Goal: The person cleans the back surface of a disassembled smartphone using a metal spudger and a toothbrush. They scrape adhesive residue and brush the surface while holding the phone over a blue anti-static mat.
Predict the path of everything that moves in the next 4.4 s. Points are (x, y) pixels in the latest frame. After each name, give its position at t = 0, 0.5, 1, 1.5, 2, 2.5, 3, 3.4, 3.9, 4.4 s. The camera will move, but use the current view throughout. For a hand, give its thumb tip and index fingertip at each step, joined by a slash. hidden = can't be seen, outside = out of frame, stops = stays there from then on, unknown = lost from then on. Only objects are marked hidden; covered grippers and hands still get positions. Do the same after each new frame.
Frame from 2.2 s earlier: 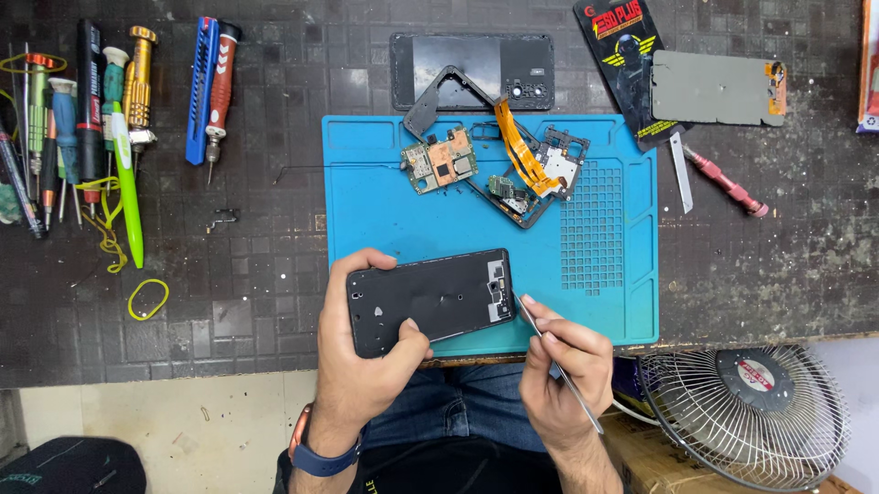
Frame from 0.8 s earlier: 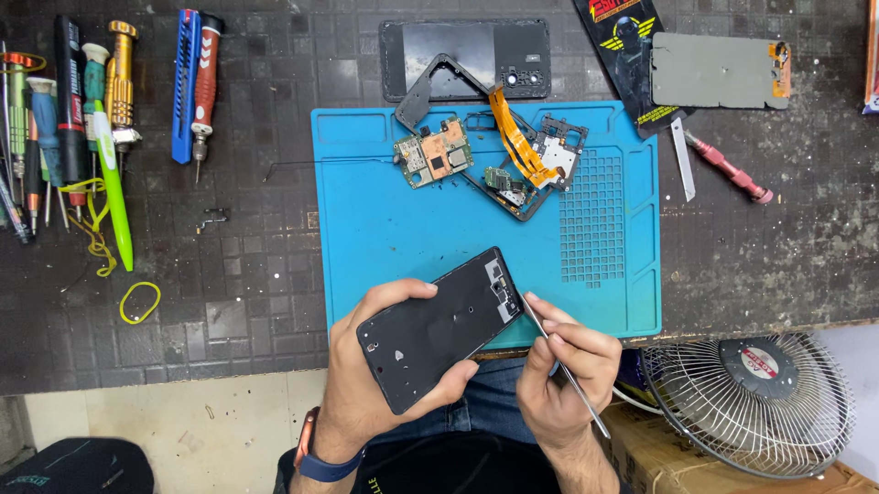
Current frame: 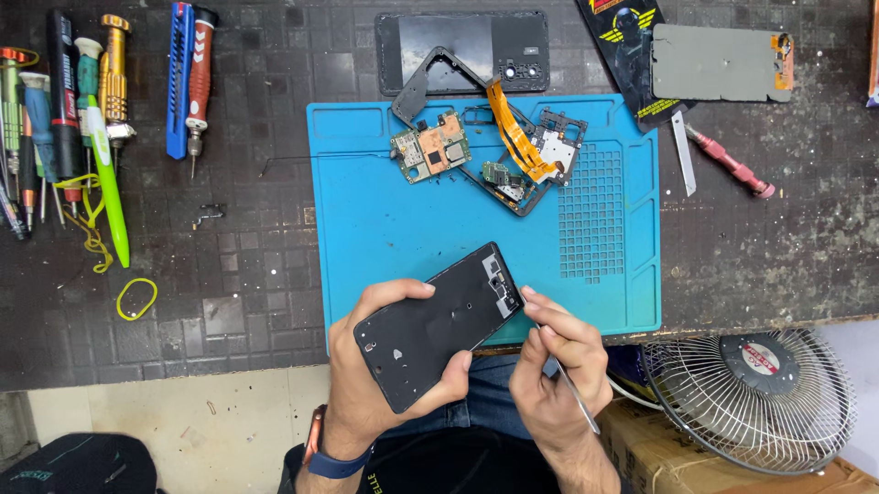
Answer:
right hand: (530, 325)/(548, 331) (532, 322)/(547, 327) (532, 314)/(544, 321) (524, 311)/(537, 323) (528, 312)/(547, 327) (528, 319)/(547, 334) (528, 324)/(547, 340) (522, 319)/(539, 337) (532, 325)/(553, 344) (534, 329)/(555, 351)

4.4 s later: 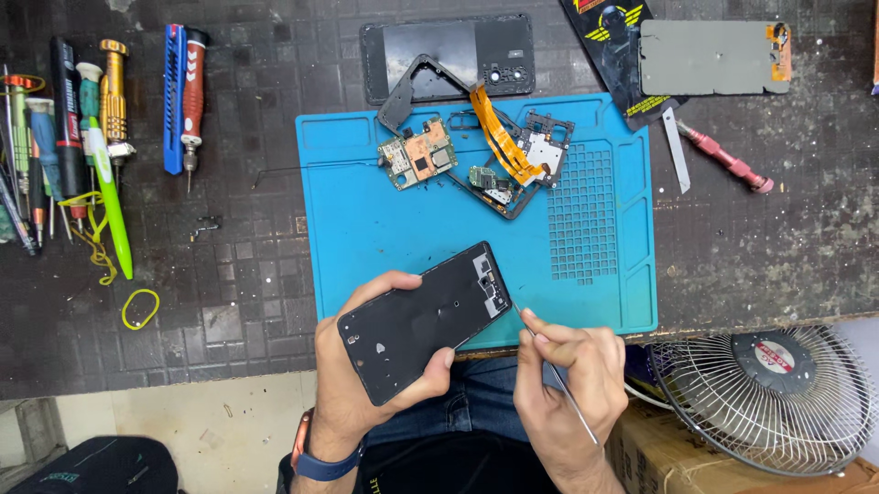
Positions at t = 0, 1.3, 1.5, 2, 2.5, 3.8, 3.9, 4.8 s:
metal tweezers: (556, 373) (572, 365) (569, 365) (550, 368) (548, 365) (556, 350) (544, 329) (613, 322)
right hand: (524, 329)/(543, 351) (532, 327)/(563, 338) (530, 327)/(559, 339) (515, 318)/(539, 334) (512, 308)/(536, 331) (513, 297)/(538, 319) (505, 282)/(526, 300) (551, 288)/(586, 289)

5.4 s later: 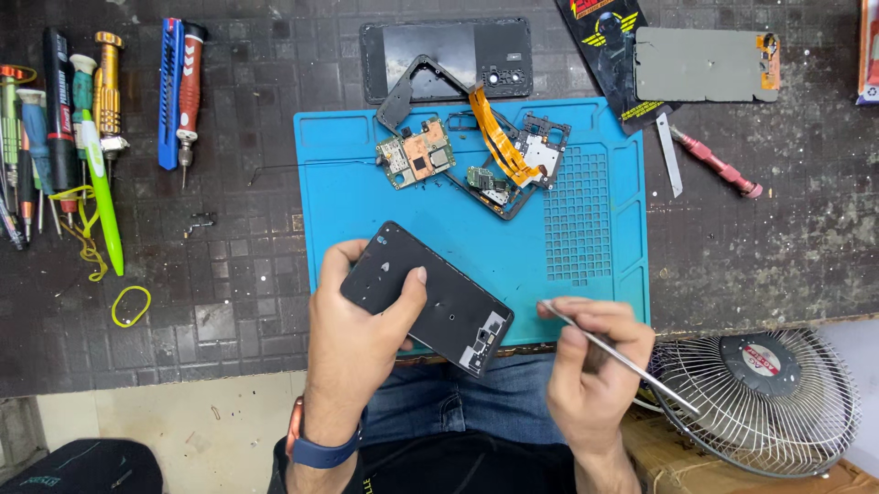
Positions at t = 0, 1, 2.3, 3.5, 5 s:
metal tweezers: (618, 357) (585, 379) (564, 379) (540, 346) (586, 355)
left hand: (418, 275)/(386, 262) (422, 266)/(381, 249) (422, 265)/(382, 250) (423, 263)/(380, 247) (432, 259)/(410, 230)
right hand: (563, 325)/(588, 318) (542, 345)/(573, 348) (528, 331)/(549, 351) (494, 304)/(514, 319) (548, 332)/(569, 314)

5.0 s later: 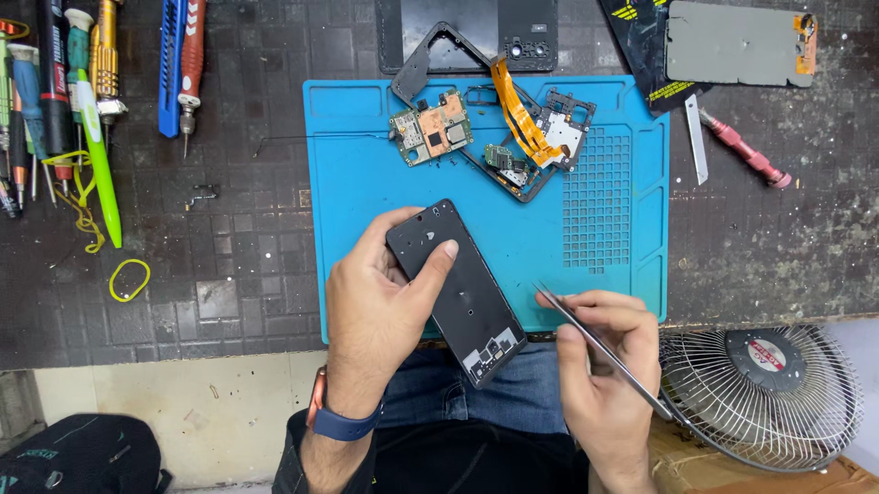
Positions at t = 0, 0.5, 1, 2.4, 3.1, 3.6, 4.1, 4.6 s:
metal tweezers: (603, 351) (566, 376) (564, 375) (538, 365) (537, 356) (539, 362) (518, 326) (506, 283)
right hand: (564, 326)/(587, 309) (534, 345)/(553, 345) (530, 347)/(553, 347) (510, 324)/(521, 329) (508, 314)/(521, 321) (508, 319)/(520, 319) (492, 287)/(500, 283) (478, 251)/(488, 245)

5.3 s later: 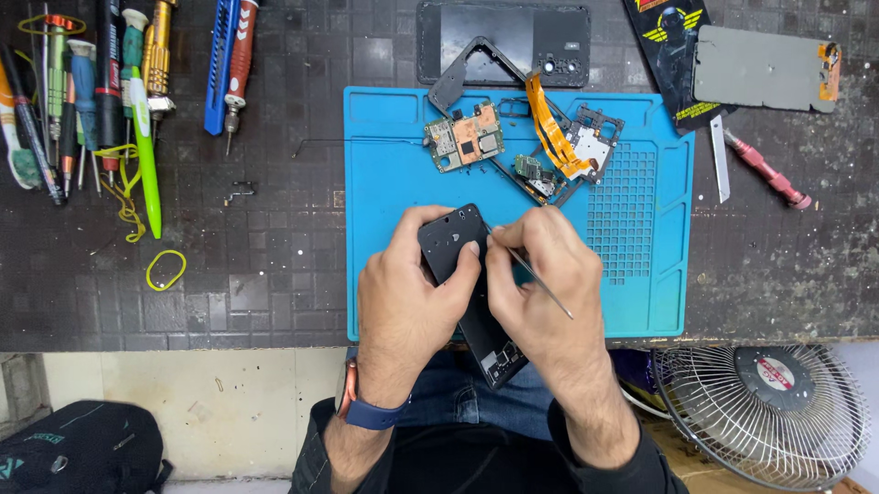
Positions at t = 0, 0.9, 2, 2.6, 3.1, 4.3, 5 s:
black smartphone chassis: (477, 295) (476, 293) (475, 294) (478, 292) (476, 294) (514, 295) (422, 281)
metal tweezers: (529, 270) (527, 260) (546, 288) (550, 265) (581, 321) (666, 408) (671, 365)
left hand: (474, 242)/(451, 215) (472, 240)/(452, 213) (473, 243)/(451, 219) (474, 244)/(451, 218) (469, 245)/(447, 221) (460, 311)/(414, 256) (477, 272)/(462, 260)
right hand: (498, 242)/(511, 240) (489, 233)/(503, 231) (494, 245)/(510, 251) (487, 237)/(508, 240) (514, 283)/(531, 280) (642, 411)/(632, 368) (608, 321)/(622, 307)

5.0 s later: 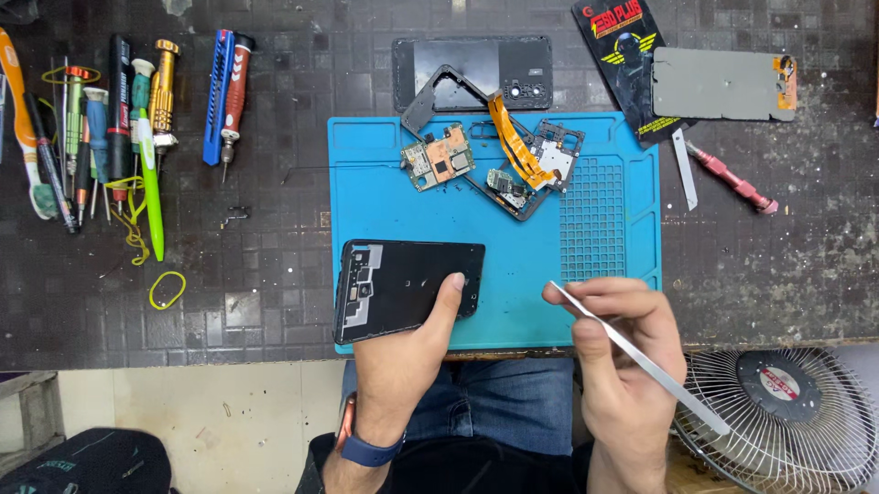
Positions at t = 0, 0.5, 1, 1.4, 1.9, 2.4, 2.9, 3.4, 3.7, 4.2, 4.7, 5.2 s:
black smartphone chassis: (409, 288) (404, 289) (414, 286) (413, 285) (415, 286) (409, 269) (455, 261) stops
metal tweezers: (639, 357) (548, 369) (549, 333) (538, 334) (529, 340) (554, 328) (585, 364) (563, 384) (557, 388) (548, 381) (552, 388) (546, 348)
left hand: (459, 278)/(445, 268) (457, 273)/(446, 266) (462, 282)/(453, 272) (461, 281)/(453, 271) (462, 280)/(455, 275) (461, 277)/(455, 274) (479, 278)/(472, 275) (478, 278)/(473, 272) (478, 279)/(471, 274) (478, 278)/(471, 268) (480, 275)/(470, 281) (477, 274)/(470, 273)
right hand: (579, 317)/(594, 305) (512, 336)/(521, 325) (511, 305)/(526, 300) (503, 306)/(516, 302) (498, 305)/(509, 305) (518, 293)/(541, 295) (543, 334)/(570, 326) (521, 356)/(541, 349) (518, 356)/(538, 351) (517, 351)/(528, 346) (520, 346)/(534, 352) (512, 311)/(528, 319)

